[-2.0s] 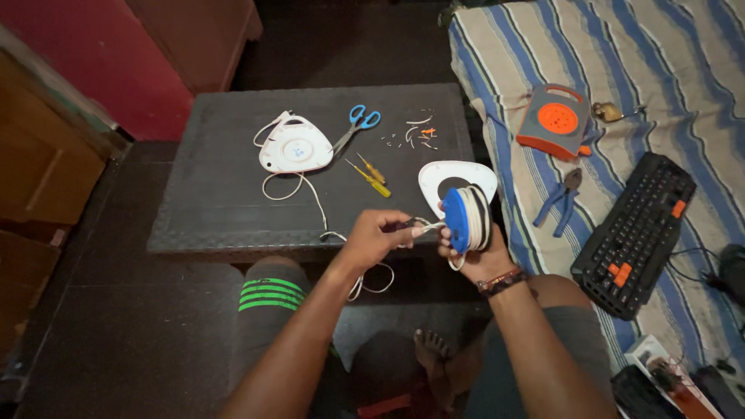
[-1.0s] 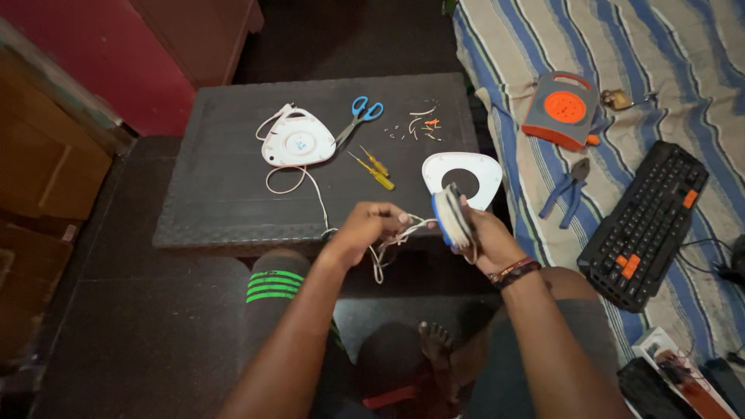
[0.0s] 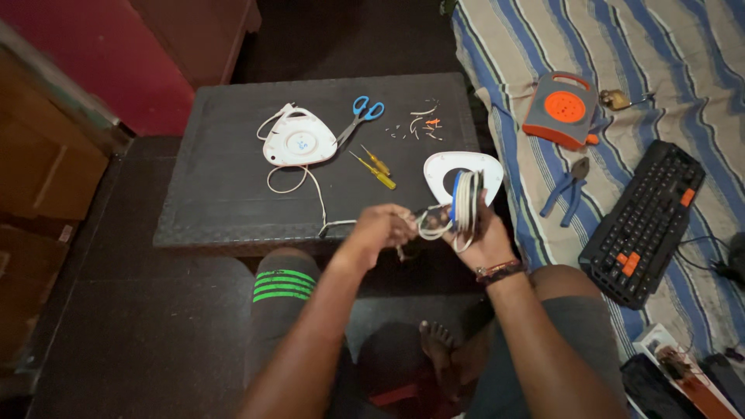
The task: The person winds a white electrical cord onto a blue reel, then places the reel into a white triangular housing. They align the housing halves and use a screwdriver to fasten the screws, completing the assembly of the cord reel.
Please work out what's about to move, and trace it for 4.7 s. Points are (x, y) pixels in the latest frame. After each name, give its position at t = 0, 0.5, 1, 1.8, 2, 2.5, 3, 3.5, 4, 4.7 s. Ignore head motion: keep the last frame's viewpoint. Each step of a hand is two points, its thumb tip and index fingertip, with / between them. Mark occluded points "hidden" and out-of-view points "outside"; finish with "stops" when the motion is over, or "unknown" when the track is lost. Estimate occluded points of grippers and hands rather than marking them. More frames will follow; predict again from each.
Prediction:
blue and black cord reel: (467, 203) (470, 200) (515, 192) (506, 204) (482, 211) (453, 226) (441, 218) (414, 233) (409, 227) (291, 191)
white electrical cord: (424, 228) (408, 240) (422, 218) (423, 210) (415, 210) (407, 233) (401, 250) (399, 252) (408, 258) (456, 221)
left hand: (407, 221)/(412, 219) (409, 237)/(405, 229) (407, 198)/(403, 202) (404, 203)/(407, 202) (397, 199)/(403, 189) (395, 221)/(402, 213) (400, 212)/(401, 220) (401, 222)/(414, 205) (418, 240)/(415, 193) (264, 177)/(267, 174)
right hand: (486, 192)/(459, 198) (490, 184)/(467, 187) (520, 191)/(498, 185) (529, 188)/(498, 188) (502, 196)/(473, 195) (458, 210)/(448, 209) (433, 203)/(448, 197) (405, 240)/(410, 222) (405, 237)/(411, 208) (537, 205)/(526, 217)

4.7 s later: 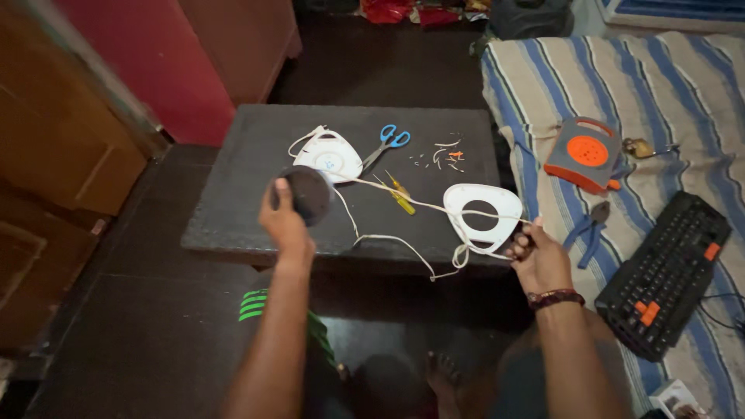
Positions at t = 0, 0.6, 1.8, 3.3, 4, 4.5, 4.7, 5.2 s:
blue and black cord reel: (304, 194) (373, 237) (396, 279) (396, 278) (397, 266) (407, 257) (428, 238) (555, 198)
white electrical cord: (461, 233) (448, 226) (423, 237) (419, 237) (417, 237) (412, 280) (401, 268) (379, 225)
left hand: (279, 180)/(281, 177) (370, 213)/(377, 197) (412, 245)/(421, 251) (422, 251)/(416, 246) (408, 231)/(402, 230) (427, 255)/(424, 247) (401, 222)/(403, 217) (326, 196)/(324, 194)
right hand: (541, 222)/(530, 233) (499, 208)/(488, 223) (446, 234)/(445, 225) (427, 239)/(428, 242) (422, 255)/(418, 249) (407, 266)/(411, 242) (418, 235)/(429, 229) (569, 198)/(531, 203)

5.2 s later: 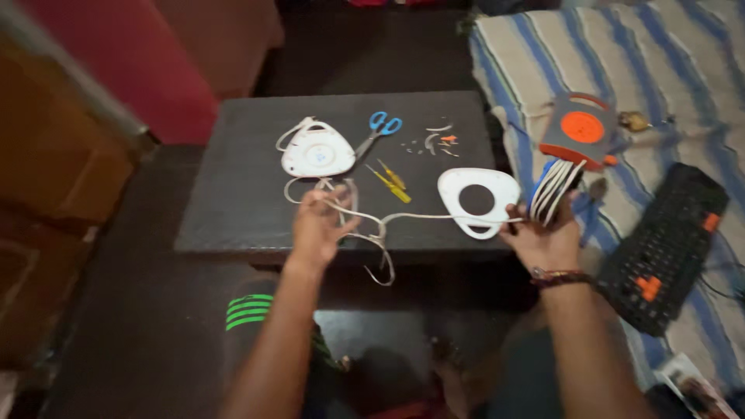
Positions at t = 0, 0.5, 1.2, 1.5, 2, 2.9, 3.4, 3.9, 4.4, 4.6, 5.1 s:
blue and black cord reel: (555, 192) (463, 220) (447, 227) (465, 225) (448, 241) (410, 243) (303, 199) (283, 199) (346, 255) (378, 252) (413, 221)
white electrical cord: (380, 226) (381, 253) (408, 248) (417, 244) (414, 216) (431, 228) (433, 262) (420, 260) (441, 265) (441, 262) (423, 272)
left hand: (325, 198)/(323, 197) (358, 194)/(359, 197) (412, 229)/(403, 189) (419, 225)/(428, 241) (417, 220)/(425, 200) (412, 225)/(408, 207) (273, 195)/(285, 193) (256, 192)/(265, 188) (351, 232)/(337, 225) (382, 231)/(377, 235) (399, 210)/(405, 207)
right hand: (569, 192)/(531, 198) (480, 213)/(448, 223) (456, 227)/(434, 242) (466, 226)/(446, 240) (466, 228)/(467, 237) (450, 231)/(431, 211) (529, 221)/(522, 225) (493, 199)/(473, 211) (507, 201)/(487, 226) (492, 203)/(477, 225) (451, 243)/(479, 272)

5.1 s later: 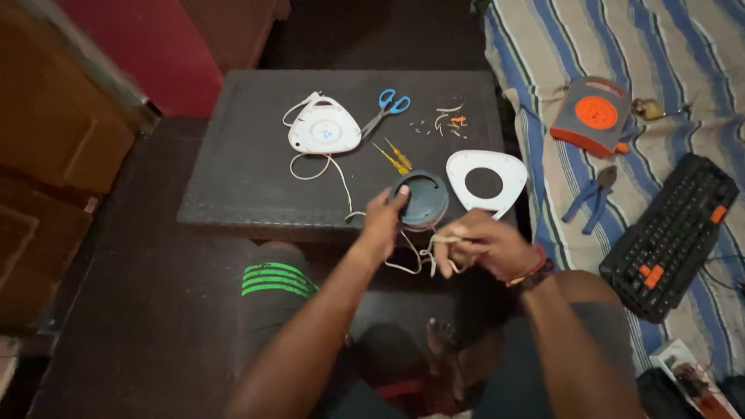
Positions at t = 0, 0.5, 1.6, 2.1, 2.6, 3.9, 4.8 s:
blue and black cord reel: (419, 200) (418, 214) (410, 207) (420, 205) (416, 239) (439, 209) (422, 240)
white electrical cord: (431, 250) (412, 256) (426, 275) (425, 286) (411, 289) (428, 270) (418, 293)
left hand: (405, 188)/(411, 186) (418, 213)/(430, 191) (402, 194)/(408, 175) (403, 192)/(416, 184) (427, 223)/(434, 200) (390, 176)/(418, 195) (409, 207)/(419, 213)
right hand: (461, 221)/(488, 252) (423, 245)/(439, 233) (455, 222)/(449, 206) (424, 239)/(437, 200) (435, 224)/(427, 203) (456, 207)/(456, 177) (433, 219)/(427, 203)

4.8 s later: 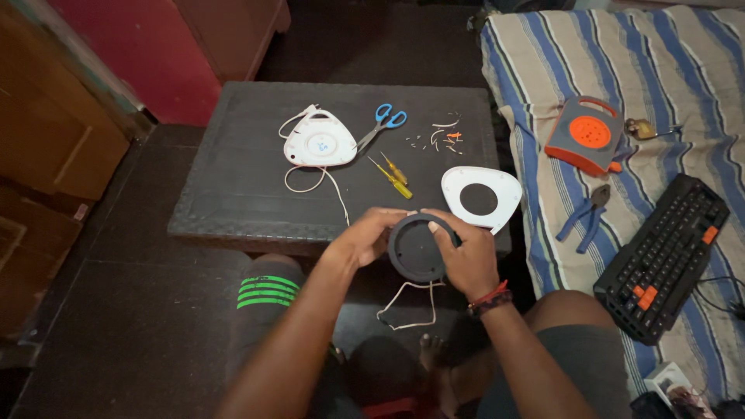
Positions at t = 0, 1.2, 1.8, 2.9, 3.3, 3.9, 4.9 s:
blue and black cord reel: (420, 247) (412, 213) (419, 219) (413, 222) (406, 219) (427, 215) (439, 217)
white electrical cord: (414, 300) (400, 293) (404, 281) (396, 286) (432, 211) (416, 283) (414, 289)
left hand: (409, 213)/(419, 219) (398, 216)/(397, 217) (412, 209)/(419, 184) (414, 209)/(395, 191) (405, 201)/(407, 188) (399, 195)/(417, 188) (429, 209)/(447, 220)
right hand: (433, 226)/(427, 210) (419, 223)/(439, 186) (428, 226)/(432, 202) (432, 226)/(434, 197) (441, 219)/(442, 205) (439, 225)/(450, 191) (443, 226)/(450, 192)

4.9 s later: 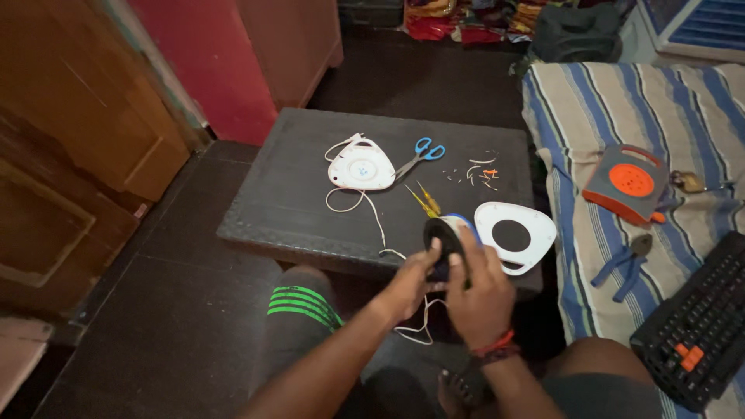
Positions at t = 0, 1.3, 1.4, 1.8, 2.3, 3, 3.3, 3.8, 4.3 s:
blue and black cord reel: (449, 246) (413, 279) (400, 288) (283, 288) (206, 369) outside outside hidden hidden
white electrical cord: (424, 317) (425, 326) (425, 328) (366, 299) (310, 315) (63, 255) outside hidden hidden
left hand: (440, 238)/(457, 249) (417, 262)/(426, 235) (402, 262)/(411, 245) (269, 266)/(276, 254) (196, 346)/(208, 333) outside outside unknown
right hand: (453, 255)/(461, 223) (438, 269)/(440, 236) (423, 284)/(442, 245) (368, 309)/(384, 294) (311, 323)/(319, 327) (101, 278)/(104, 287) outside unknown

